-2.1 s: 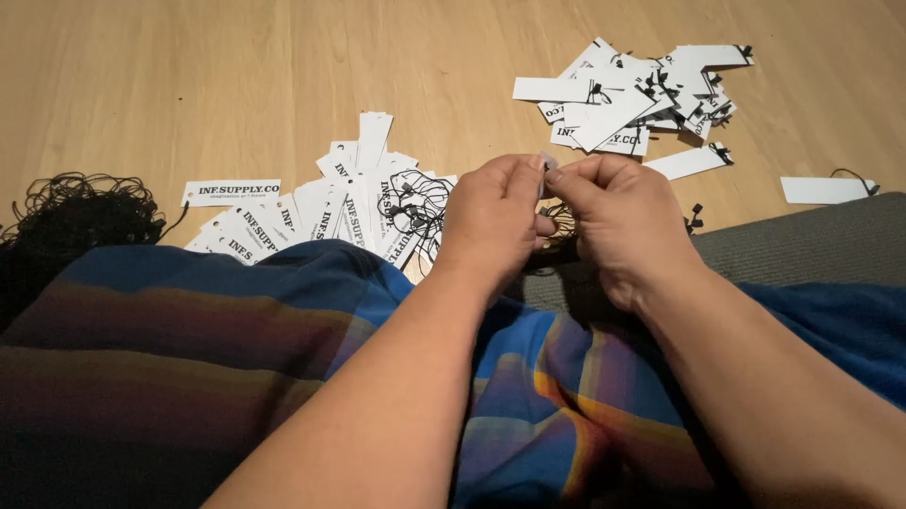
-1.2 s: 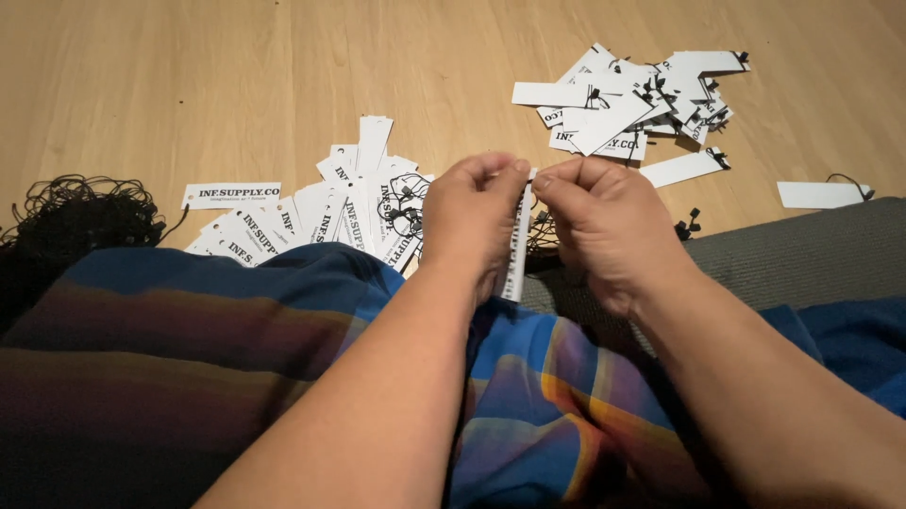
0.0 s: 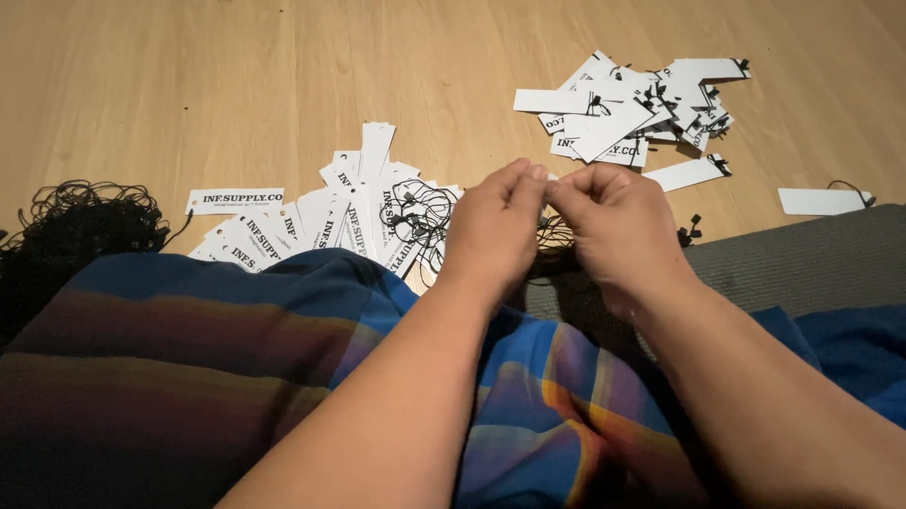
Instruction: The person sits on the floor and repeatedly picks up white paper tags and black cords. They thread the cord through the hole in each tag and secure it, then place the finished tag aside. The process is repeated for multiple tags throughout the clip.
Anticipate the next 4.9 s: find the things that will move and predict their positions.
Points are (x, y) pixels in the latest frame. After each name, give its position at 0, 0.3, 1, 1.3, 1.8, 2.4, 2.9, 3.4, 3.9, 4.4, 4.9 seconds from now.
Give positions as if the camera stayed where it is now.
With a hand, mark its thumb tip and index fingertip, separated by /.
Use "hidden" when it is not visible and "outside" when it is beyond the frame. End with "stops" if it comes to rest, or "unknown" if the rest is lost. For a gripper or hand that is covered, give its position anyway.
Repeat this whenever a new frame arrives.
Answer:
white paper tag: hidden hidden (527, 233) (527, 234) (527, 237) hidden hidden (534, 267) (539, 230) (526, 231) (690, 153)
black cord: hidden hidden (537, 179) (539, 180) (541, 183) (537, 185) (533, 187) (524, 184) (515, 181) (492, 189) (716, 108)
left hand: (537, 168)/(528, 168) (544, 178)/(546, 179) (519, 172)/(538, 167) (568, 167)/(549, 178) (531, 174)/(535, 174) (535, 203)/(542, 198) (540, 185)/(549, 173) (536, 185)/(549, 183) (507, 191)/(506, 181) (478, 185)/(477, 172) (514, 225)/(513, 215)
right hand: (552, 186)/(550, 194) (542, 189)/(533, 198) (546, 187)/(546, 193) (543, 191)/(545, 200) (552, 189)/(549, 188) (547, 193)/(543, 194) (549, 184)/(538, 184) (542, 199)/(540, 181) (536, 218)/(549, 230) (557, 252)/(564, 266) (597, 249)/(608, 236)

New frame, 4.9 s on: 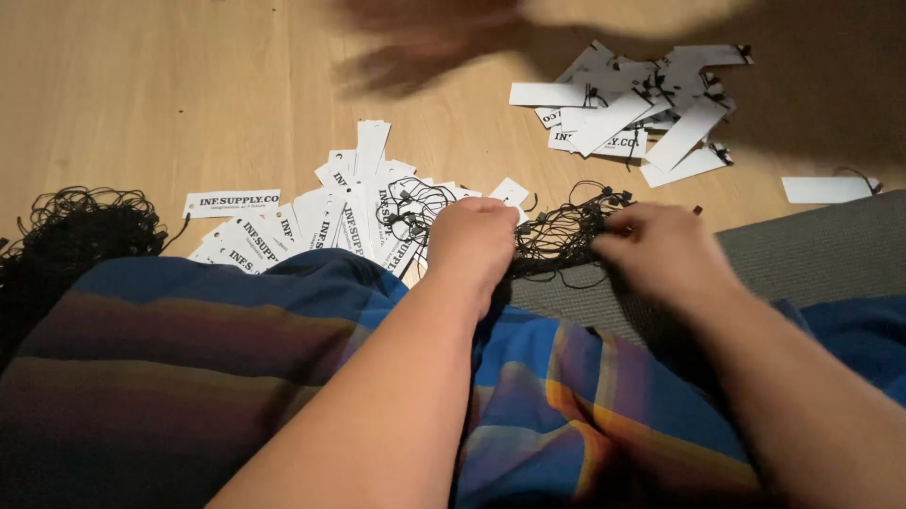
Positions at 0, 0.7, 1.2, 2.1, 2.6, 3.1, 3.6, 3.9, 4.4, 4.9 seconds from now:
white paper tag: (507, 195) (507, 195) (507, 195) (507, 195) (507, 195) (510, 201) (565, 184) (569, 175) (569, 209) (561, 207)
black cord: hidden (601, 177) (586, 188) (579, 194) (576, 196) (605, 207) (629, 173) (599, 179) (594, 170) (586, 168)
left hand: (511, 223)/(511, 212) (560, 222)/(566, 167) (562, 221)/(592, 216) (536, 193)/(545, 190) (498, 200)/(504, 208) (495, 224)/(471, 211) (546, 190)/(543, 193) (552, 186)/(555, 184) (571, 179)/(579, 172) (558, 180)/(575, 166)
right hand: (597, 244)/(608, 231) (579, 196)/(593, 189) (585, 202)/(592, 198) (628, 222)/(630, 166) (568, 220)/(569, 222) (596, 230)/(596, 226) (637, 179)/(633, 189) (603, 180)/(612, 184) (601, 175)/(600, 171) (608, 169)/(604, 171)

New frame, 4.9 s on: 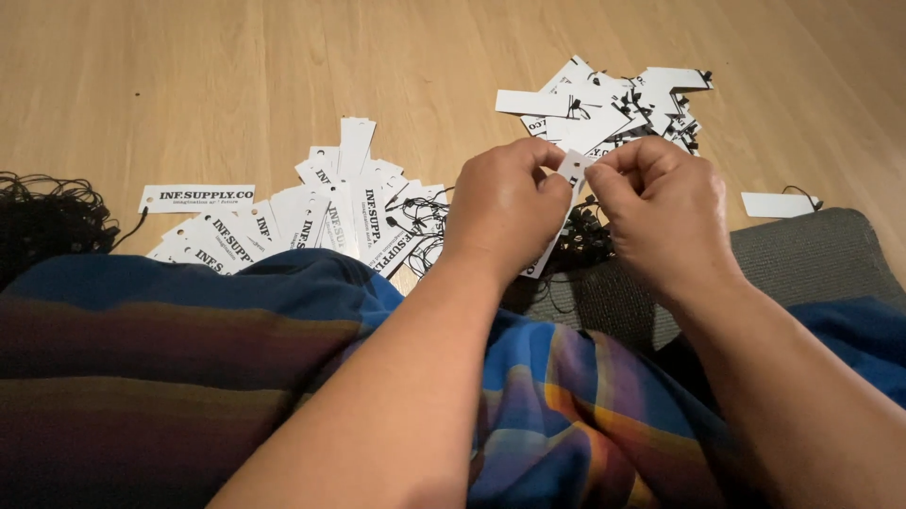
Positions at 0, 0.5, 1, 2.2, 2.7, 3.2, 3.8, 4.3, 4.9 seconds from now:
white paper tag: (561, 209) (559, 227) (559, 228) (528, 226) (535, 218) (542, 210) (533, 218) (526, 224) (524, 238)
black cord: (579, 173) (572, 170) (565, 167) (554, 192) (555, 174) (556, 154) (550, 166) (550, 178) (547, 188)
left hand: (553, 183)/(568, 171) (568, 187)/(585, 175) (556, 171)/(558, 170) (521, 192)/(538, 184) (586, 171)/(581, 180) (550, 162)/(562, 179) (573, 167)/(568, 191) (538, 173)/(545, 196) (573, 187)/(556, 197)
right hand: (600, 174)/(596, 177) (598, 171)/(595, 172) (573, 170)/(571, 175) (576, 193)/(579, 192) (570, 172)/(573, 185) (565, 181)/(567, 183) (549, 170)/(547, 181) (565, 184)/(558, 182) (547, 210)/(535, 211)

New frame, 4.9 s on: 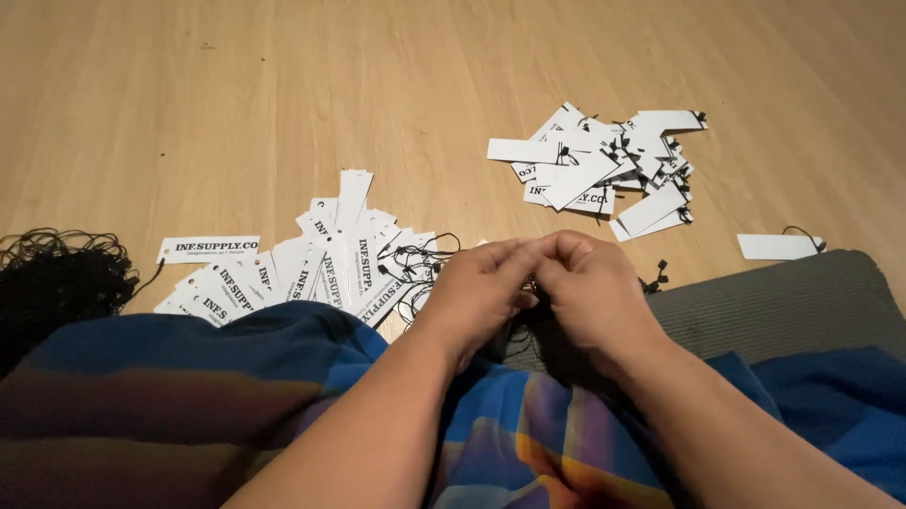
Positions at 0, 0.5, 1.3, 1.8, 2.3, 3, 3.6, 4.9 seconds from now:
white paper tag: (506, 290) (502, 301) (512, 304) (518, 307) (510, 301) (512, 279) (628, 185) (646, 181)
black cord: (527, 242) (523, 251) (500, 237) (533, 252) (527, 240) (520, 224) (638, 134) (674, 151)
left hand: (550, 243)/(541, 247) (516, 245)/(519, 256) (522, 242)/(531, 262) (538, 245)/(527, 277) (526, 230)/(537, 254) (533, 239)/(540, 224) (489, 274)/(469, 249) (497, 248)/(501, 255)
right hand: (528, 264)/(517, 264) (528, 254)/(520, 254) (503, 254)/(499, 254) (535, 258)/(531, 255) (513, 258)/(511, 267) (536, 255)/(538, 248) (642, 218)/(620, 237) (654, 236)/(642, 241)

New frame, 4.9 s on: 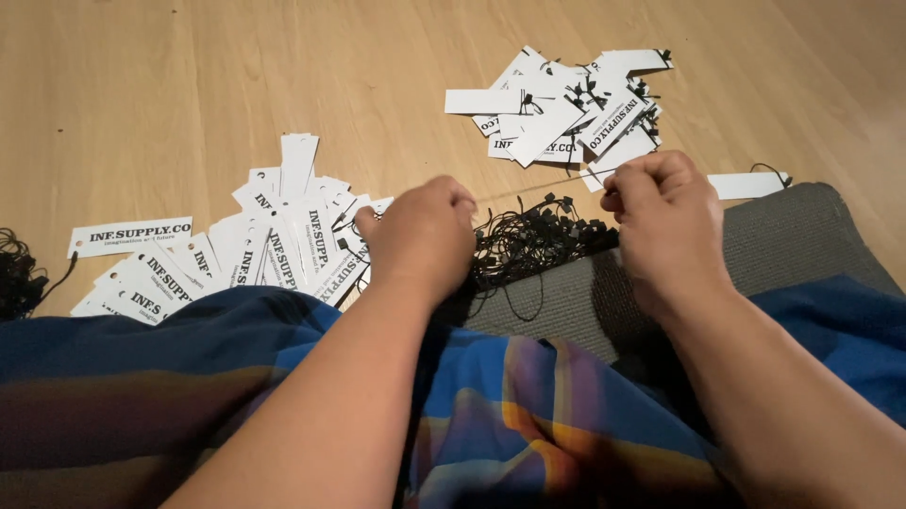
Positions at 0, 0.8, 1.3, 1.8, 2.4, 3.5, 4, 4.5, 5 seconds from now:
white paper tag: hidden hidden hidden (453, 222) (454, 199) (464, 221) (481, 278) (484, 253) (485, 235)
black cord: (552, 184) (589, 192) (502, 218) (528, 208) hidden hidden hidden (505, 205) (506, 177)
left hand: (462, 205)/(467, 214) (459, 192)/(464, 181) (488, 216)/(495, 213) (458, 255)/(423, 232) (432, 211)/(424, 216) (460, 209)/(475, 195) (460, 243)/(466, 201) (462, 241)/(479, 212) (476, 217)/(487, 195)
right hand: (627, 177)/(614, 183) (610, 198)/(610, 191) (509, 232)/(501, 228) (544, 217)/(536, 216) (525, 232)/(521, 231) (514, 166)/(510, 172) (502, 195)/(488, 178) (516, 206)/(519, 210) (517, 175)/(517, 178)

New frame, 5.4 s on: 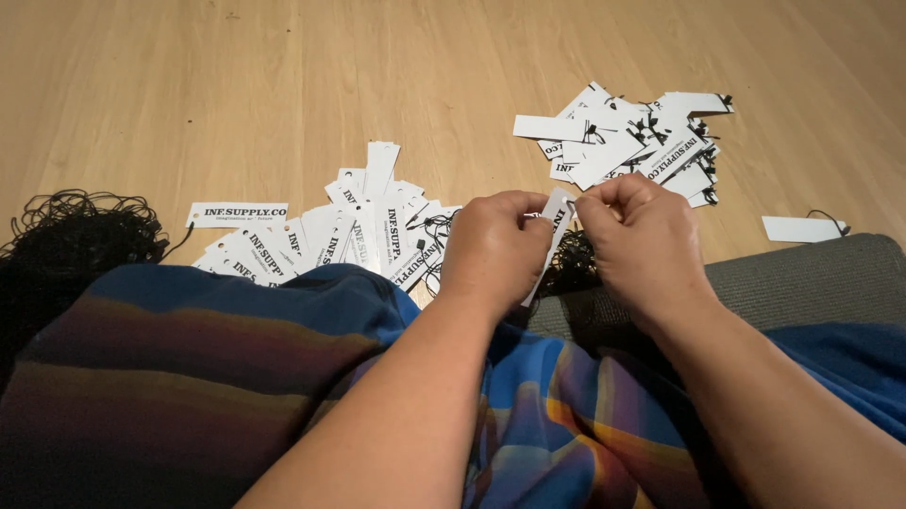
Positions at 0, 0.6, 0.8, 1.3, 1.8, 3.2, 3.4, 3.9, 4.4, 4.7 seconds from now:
white paper tag: (546, 246) (554, 242) (540, 280) (535, 277) (526, 262) hidden hidden hidden (543, 214) (538, 242)
black cord: (571, 201) (561, 232) (561, 242) (585, 218) (546, 210) (541, 242) (534, 252) (536, 220) (554, 202) (553, 199)
left hand: (539, 227)/(550, 209) (539, 238)/(559, 228) (546, 242)/(557, 238) (536, 236)/(543, 239) (527, 227)/(536, 221) (543, 254)/(540, 257) (523, 247)/(530, 248) (545, 201)/(536, 195) (565, 224)/(546, 190) (552, 223)/(543, 217)
right hand: (583, 210)/(579, 214) (563, 222)/(565, 213) (557, 234)/(560, 238) (602, 207)/(594, 210) (657, 216)/(676, 220) (552, 261)/(549, 266) (545, 272)/(540, 273) (549, 226)/(540, 228) (564, 212)/(568, 219) (569, 214)/(572, 220)

